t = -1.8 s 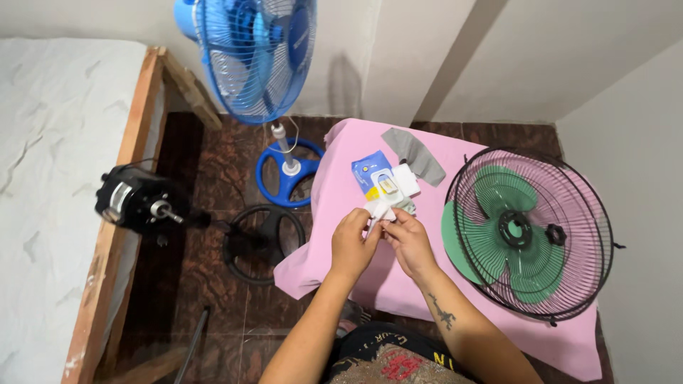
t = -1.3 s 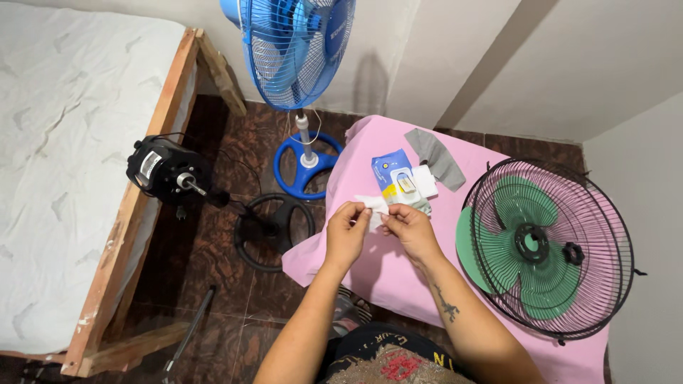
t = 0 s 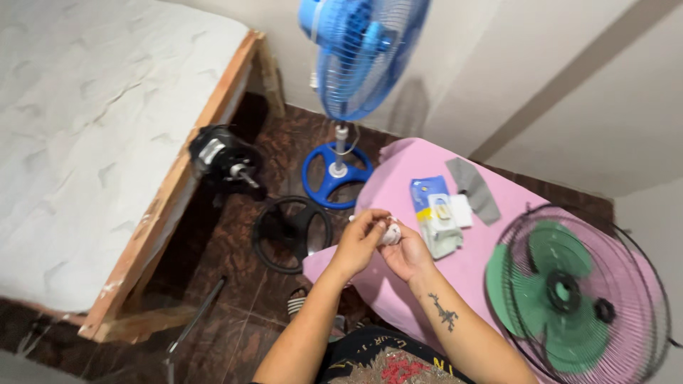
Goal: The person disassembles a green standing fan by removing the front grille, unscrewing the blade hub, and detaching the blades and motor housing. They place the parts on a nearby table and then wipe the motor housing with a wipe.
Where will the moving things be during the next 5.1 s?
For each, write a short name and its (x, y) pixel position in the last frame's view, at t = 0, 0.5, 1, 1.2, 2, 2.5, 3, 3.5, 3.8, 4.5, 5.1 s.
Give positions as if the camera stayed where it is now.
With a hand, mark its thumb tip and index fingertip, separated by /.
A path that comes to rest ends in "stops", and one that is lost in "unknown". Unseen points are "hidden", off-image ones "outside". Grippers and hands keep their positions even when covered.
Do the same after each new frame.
white wet wipe: (390, 231) (276, 167) (239, 158) (245, 167) (294, 190) (309, 190) (340, 194) (317, 136) (311, 139) (332, 149) (299, 138)
black fan motor on stand: (222, 158) (222, 158) (229, 157) (234, 160) (286, 168) (309, 169) (312, 173) (312, 165) (312, 168) (308, 164) (297, 147)
left hand: (383, 224)/(388, 218) (186, 162)/(179, 150) (207, 153)/(210, 147) (211, 152)/(213, 147) (266, 168)/(272, 164) (292, 155)/(298, 156) (298, 155)/(303, 157) (284, 155)/(290, 155) (286, 157)/(288, 142) (285, 142)/(284, 137) (278, 149)/(285, 140)
right hand: (391, 218)/(381, 212) (292, 160)/(280, 148) (233, 163)/(243, 127) (237, 166)/(252, 143) (288, 188)/(307, 167) (313, 189)/(326, 170) (344, 194)/(340, 191) (317, 154)/(320, 145) (320, 150)/(316, 147) (352, 145)/(339, 146) (295, 157)/(291, 140)

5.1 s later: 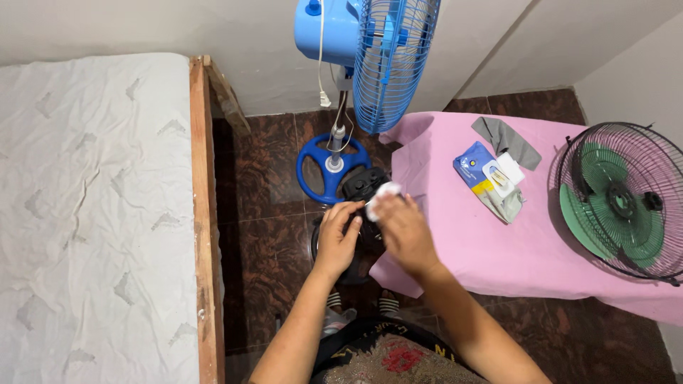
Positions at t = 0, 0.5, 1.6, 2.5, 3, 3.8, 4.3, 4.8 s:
white wet wipe: (382, 198) (404, 206) (392, 238) (393, 207) (394, 217) (387, 188) (381, 191) (375, 194)
black fan motor on stand: (369, 203) (375, 206) (383, 207) (383, 218) (383, 218) (377, 211) (380, 211) (357, 214)
left hand: (359, 218)/(362, 204) (362, 220)/(363, 206) (372, 223)/(369, 212) (375, 189)/(379, 206) (394, 199)/(381, 203) (362, 208)/(353, 194) (395, 222)/(372, 192) (350, 223)/(348, 193)
right hand: (386, 221)/(376, 205) (397, 232)/(391, 216) (406, 234)/(397, 227) (412, 206)/(421, 196) (427, 190)/(427, 187) (399, 197)/(387, 193) (419, 203)/(398, 194) (399, 211)/(374, 198)

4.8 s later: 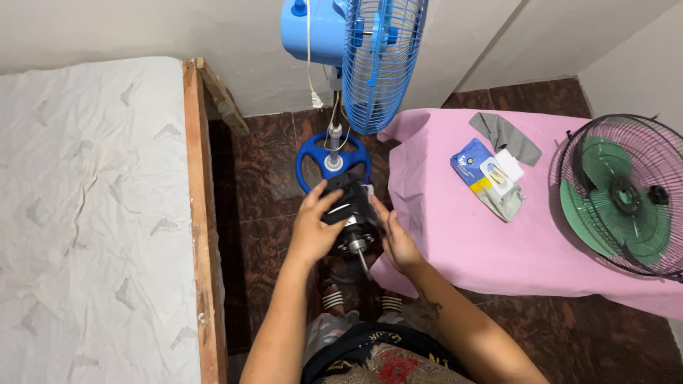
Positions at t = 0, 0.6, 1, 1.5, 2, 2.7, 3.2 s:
white wet wipe: (369, 192) (354, 194) (394, 239) (406, 242) (414, 217) (367, 221) (348, 221)
black fan motor on stand: (350, 213) (334, 213) (363, 209) (375, 211) (369, 209) (369, 209) (362, 207)
left hand: (344, 223)/(340, 192) (324, 212)/(315, 181) (363, 213)/(354, 181) (355, 214)/(349, 186) (348, 244)/(348, 240) (353, 237)/(353, 228) (344, 220)/(343, 214)
right hand: (393, 209)/(369, 196) (382, 214)/(359, 202) (408, 216)/(385, 209) (422, 232)/(404, 224) (422, 239)/(421, 221) (380, 248)/(376, 229) (377, 208)/(372, 195)

